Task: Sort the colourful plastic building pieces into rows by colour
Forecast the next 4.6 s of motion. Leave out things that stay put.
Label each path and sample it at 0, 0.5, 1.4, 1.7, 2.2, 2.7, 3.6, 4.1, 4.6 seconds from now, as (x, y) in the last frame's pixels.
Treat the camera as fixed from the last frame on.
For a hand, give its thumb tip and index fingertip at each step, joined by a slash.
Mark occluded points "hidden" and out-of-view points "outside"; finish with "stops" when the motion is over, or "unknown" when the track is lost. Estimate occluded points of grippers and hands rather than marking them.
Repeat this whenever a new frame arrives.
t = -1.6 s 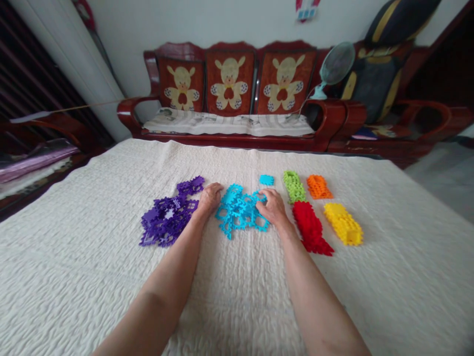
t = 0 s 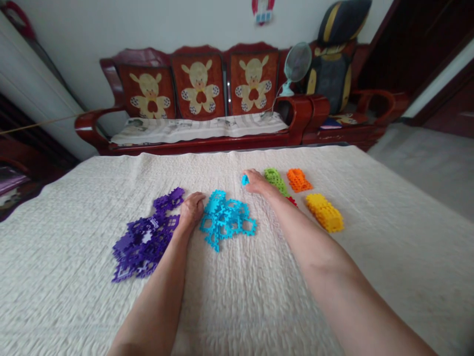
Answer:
light blue solid tile: hidden hidden hidden (214, 206) (212, 206) (249, 195) (249, 181) stops
right hand: (250, 186)/(242, 176) (248, 188)/(241, 181) (248, 190)/(238, 182) (229, 205)/(223, 195) (212, 211)/(211, 201) (252, 200)/(249, 191) (255, 184)/(248, 177) (253, 188)/(245, 177) (239, 191)/(228, 181)

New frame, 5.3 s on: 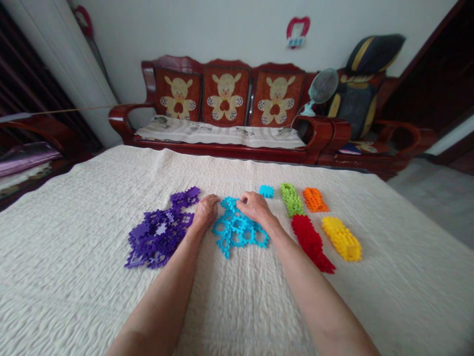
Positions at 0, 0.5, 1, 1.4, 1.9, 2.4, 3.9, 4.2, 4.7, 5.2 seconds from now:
light blue square frame piece: (237, 206) (261, 207) (264, 201) (266, 190) (265, 190) (267, 193) (267, 193) (267, 193) (267, 193) hidden
light blue square frame piece: hidden hidden (248, 212) (248, 212) (248, 212) (248, 211) (252, 207) (251, 207) (251, 207) (260, 194)
right hand: (240, 201)/(242, 203) (267, 206)/(264, 202) (267, 207)/(260, 196) (272, 193)/(266, 185) (269, 195)/(264, 180) (247, 220)/(244, 207) (253, 209)/(249, 203) (253, 214)/(247, 204) (252, 213)/(247, 204) (260, 200)/(259, 185)

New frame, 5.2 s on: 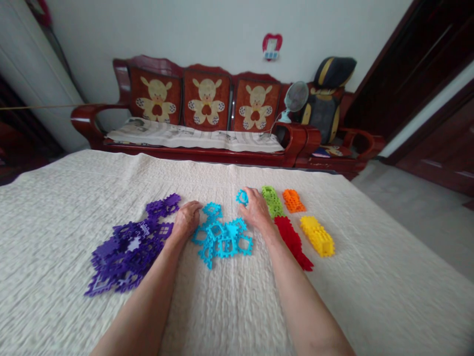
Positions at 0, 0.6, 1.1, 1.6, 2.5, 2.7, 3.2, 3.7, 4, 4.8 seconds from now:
light blue toothed frame piece: (240, 225) (240, 225) (240, 225) (240, 225) (238, 221) (238, 221) (244, 220) (242, 223) (248, 213) (249, 197)
right hand: (242, 204)/(241, 189) (250, 206)/(246, 191) (251, 204)/(246, 192) (250, 203)/(246, 190) (245, 219)/(244, 210) (245, 220)/(242, 212) (250, 228)/(240, 216) (240, 227)/(241, 216) (245, 217)/(249, 204) (245, 200)/(252, 191)

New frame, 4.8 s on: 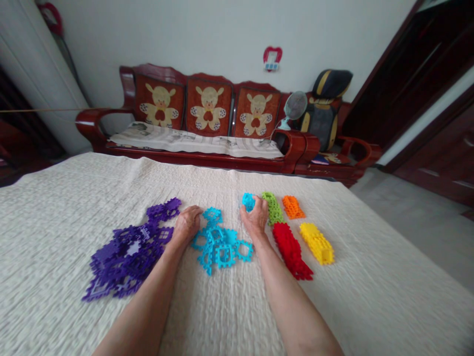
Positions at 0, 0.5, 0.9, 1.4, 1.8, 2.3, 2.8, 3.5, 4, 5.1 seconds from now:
light blue cut-out square piece: (213, 215) (213, 215) (213, 215) (215, 215) (229, 206) (247, 226) (262, 278) (258, 273) (261, 268) (248, 206)
left hand: (197, 215)/(204, 213) (196, 215)/(204, 213) (197, 215)/(204, 213) (198, 218)/(208, 212) (198, 217)/(206, 213) (193, 218)/(203, 214) (194, 242)/(196, 239) (186, 243)/(191, 241) (184, 237)/(191, 233) (185, 236)/(193, 231)
right hand: (245, 206)/(252, 197) (245, 205)/(253, 197) (236, 209)/(234, 202) (223, 220)/(218, 213) (235, 207)/(231, 204) (255, 222)/(247, 218) (262, 255)/(259, 262) (261, 286)/(261, 269) (260, 278)/(260, 254) (245, 211)/(255, 201)

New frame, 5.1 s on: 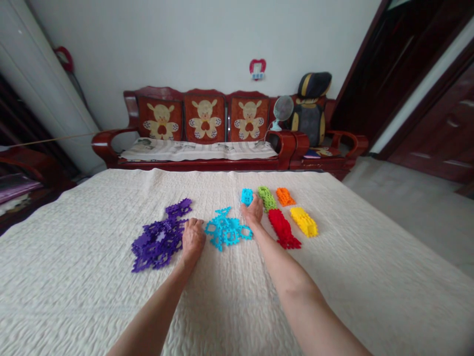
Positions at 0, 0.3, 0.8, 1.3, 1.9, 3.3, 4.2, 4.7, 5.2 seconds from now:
light blue round-hole piece: (246, 232) (246, 232) (246, 232) (246, 232) (247, 233) (252, 233) (248, 202) stops
left hand: (199, 226)/(204, 223) (199, 226)/(204, 223) (200, 226)/(205, 224) (199, 232)/(204, 230) (200, 239)/(206, 231) (202, 239)/(207, 236) (199, 230)/(205, 230) stops
right hand: (245, 204)/(253, 194) (245, 203)/(253, 195) (251, 205)/(252, 199) (244, 237)/(243, 226) (248, 240)/(249, 224) (247, 235)/(257, 224) (246, 207)/(253, 195) stops

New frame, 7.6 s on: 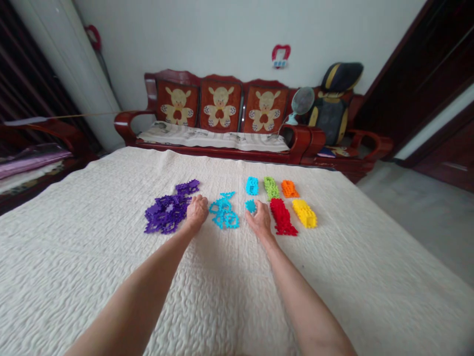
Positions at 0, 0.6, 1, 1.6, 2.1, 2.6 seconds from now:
light blue solid toothed tile: (250, 207) (254, 189) stops
left hand: (205, 202)/(207, 205) (205, 202)/(207, 204) (205, 202)/(207, 204) (205, 202)/(207, 204) (205, 202)/(208, 205) (210, 215)/(213, 209)
right hand: (248, 209)/(253, 200) (252, 195)/(259, 187) (252, 193)/(259, 186) (251, 193)/(259, 186) (249, 203)/(253, 194) (230, 227)/(233, 214)

